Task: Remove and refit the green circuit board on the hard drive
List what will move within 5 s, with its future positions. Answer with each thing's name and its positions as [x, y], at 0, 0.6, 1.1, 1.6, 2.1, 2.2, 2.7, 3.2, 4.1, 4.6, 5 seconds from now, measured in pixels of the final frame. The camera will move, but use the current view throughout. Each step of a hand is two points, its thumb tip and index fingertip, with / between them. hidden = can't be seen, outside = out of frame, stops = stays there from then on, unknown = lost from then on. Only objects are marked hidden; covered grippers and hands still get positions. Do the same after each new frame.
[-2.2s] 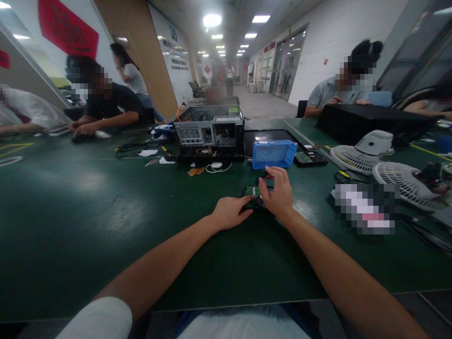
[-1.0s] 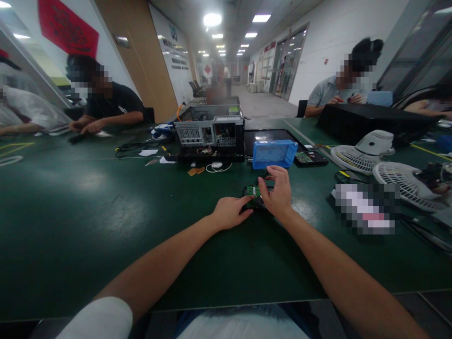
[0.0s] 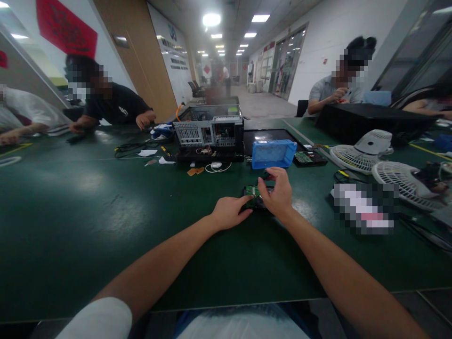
screwdriver with dark green handle: [264, 177] [264, 176] [264, 177] [265, 176] [273, 175] [275, 174] [271, 176] [274, 175] [287, 180] stops
left hand: [252, 211]/[252, 197] [252, 210]/[252, 198] [251, 211]/[252, 197] [251, 211]/[252, 197] [237, 193]/[235, 190] [217, 182]/[215, 185] [171, 197]/[171, 195] [177, 195]/[177, 195] [236, 193]/[238, 192] [245, 201]/[250, 198] [248, 204]/[254, 201]
right hand: [261, 180]/[266, 169] [261, 180]/[267, 167] [261, 181]/[265, 167] [263, 180]/[269, 167] [272, 177]/[280, 166] [273, 176]/[282, 165] [270, 179]/[277, 167] [272, 177]/[280, 166] [292, 170]/[297, 168] [298, 170]/[301, 170] [297, 170]/[301, 171]

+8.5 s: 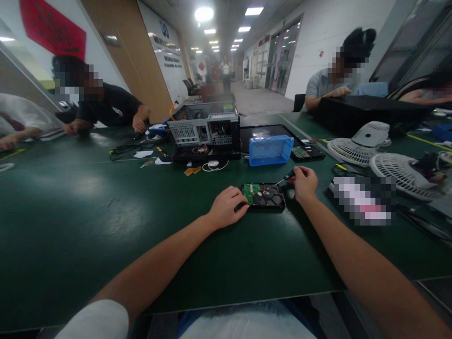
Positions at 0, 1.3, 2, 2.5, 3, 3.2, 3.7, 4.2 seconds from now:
hard drive with green circuit board: [263, 196] [263, 196] [263, 196] [263, 196] [263, 195] [262, 195] [254, 189] [254, 191]
left hand: [247, 205]/[248, 202] [248, 206]/[249, 202] [248, 206]/[249, 204] [247, 206]/[248, 203] [250, 210]/[248, 178] [250, 210]/[248, 178] [251, 209]/[241, 178] [248, 208]/[249, 193]
right hand: [295, 166]/[298, 166] [294, 166]/[297, 166] [295, 166]/[298, 166] [294, 167]/[297, 166] [294, 165]/[297, 166] [294, 164]/[295, 167] [291, 161]/[292, 168] [294, 164]/[282, 164]

